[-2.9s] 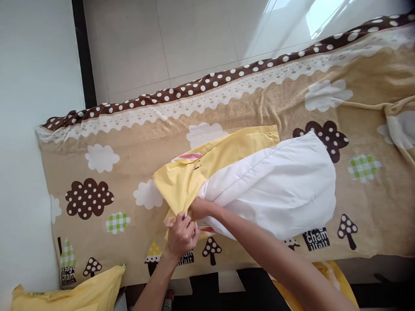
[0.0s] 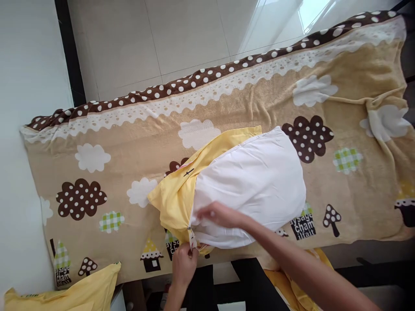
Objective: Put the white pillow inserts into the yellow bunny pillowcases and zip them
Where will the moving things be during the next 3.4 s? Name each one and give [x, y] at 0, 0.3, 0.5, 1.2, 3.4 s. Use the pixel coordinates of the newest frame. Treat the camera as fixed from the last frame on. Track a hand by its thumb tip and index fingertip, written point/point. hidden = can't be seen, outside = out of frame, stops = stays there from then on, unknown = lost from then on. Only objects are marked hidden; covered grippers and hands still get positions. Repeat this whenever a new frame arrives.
white pillow insert: [250, 186] [252, 191] [252, 201] [251, 182] [257, 192]
yellow bunny pillowcase: [188, 177] [186, 179] [198, 173] [193, 180] [195, 198]
left hand: [195, 246]/[194, 255] [197, 209]/[197, 204] [184, 191]/[188, 185] [199, 205]/[200, 199] [235, 249]/[240, 247]
right hand: [205, 217]/[195, 217] [221, 184]/[218, 167] [220, 195]/[210, 189] [207, 185]/[203, 180] [219, 230]/[221, 238]

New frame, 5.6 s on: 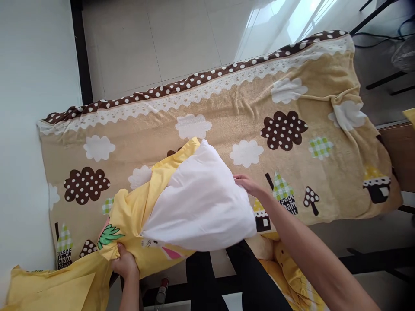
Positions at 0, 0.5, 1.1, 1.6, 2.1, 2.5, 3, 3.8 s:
white pillow insert: [201, 203] [232, 188] [202, 183] [195, 196] [193, 195] [183, 204] [198, 204] [214, 203]
yellow bunny pillowcase: [143, 207] [171, 205] [208, 130] [204, 154] [204, 156] [228, 176] [210, 183] [203, 158]
left hand: [119, 243]/[121, 247] [166, 226]/[168, 227] [175, 199]/[184, 193] [210, 209]/[231, 197] [209, 197]/[218, 196] [199, 240]/[211, 236] [198, 256]/[205, 254] [177, 214]/[171, 212]
right hand: [228, 181]/[228, 185] [246, 166]/[249, 172] [217, 197]/[220, 202] [219, 237]/[217, 239] [268, 227]/[249, 215] [309, 244]/[291, 236] unknown

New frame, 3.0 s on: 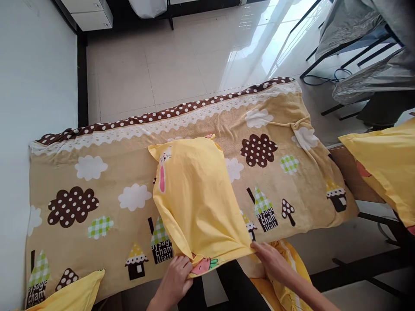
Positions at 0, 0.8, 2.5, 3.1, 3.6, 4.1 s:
white pillow insert: [185, 220] [201, 218] [196, 256] [196, 254] [199, 245] [195, 244]
yellow bunny pillowcase: [198, 199] [191, 175] [184, 198] [184, 199] [188, 200] [187, 203]
left hand: [185, 274]/[191, 272] [166, 232]/[160, 230] [171, 256]/[177, 259] [184, 233]/[190, 234] [187, 221]/[187, 227] [169, 232]/[170, 230]

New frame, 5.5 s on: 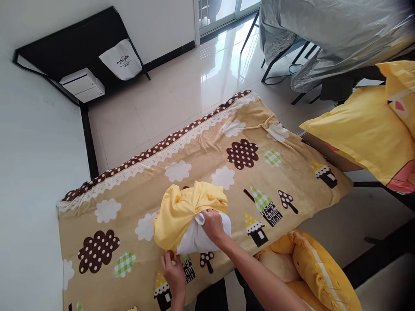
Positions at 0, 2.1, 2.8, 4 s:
white pillow insert: [200, 235] [163, 261] [201, 253] [201, 240]
yellow bunny pillowcase: [187, 209] [157, 222] [213, 228] [209, 236]
left hand: [176, 254]/[176, 256] [121, 280]/[116, 283] [176, 260]/[177, 263] [169, 265]/[169, 268]
right hand: [204, 216]/[201, 217] [213, 211]/[213, 215] [213, 240]/[207, 232] [233, 207]/[230, 197]

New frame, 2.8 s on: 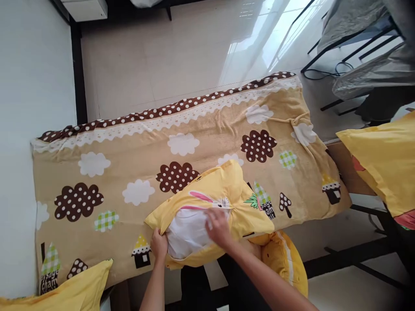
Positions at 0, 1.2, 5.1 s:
white pillow insert: [189, 232] [192, 220] [181, 230]
yellow bunny pillowcase: [207, 212] [202, 218] [171, 211]
left hand: [161, 231]/[162, 234] [153, 234]/[153, 237] [118, 225]/[114, 226]
right hand: [207, 223]/[201, 214] [236, 197]/[235, 187] [225, 178]/[226, 176]

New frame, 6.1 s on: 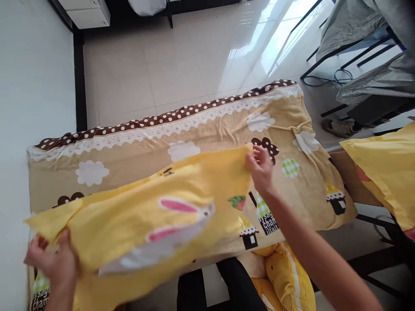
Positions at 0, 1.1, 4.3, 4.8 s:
white pillow insert: [156, 248] [154, 207] hidden hidden
yellow bunny pillowcase: [156, 225] [167, 202] [163, 190] [166, 186]
right hand: [242, 160]/[243, 154] [195, 187]/[191, 178] [216, 164]/[210, 163] [215, 166]/[210, 165]

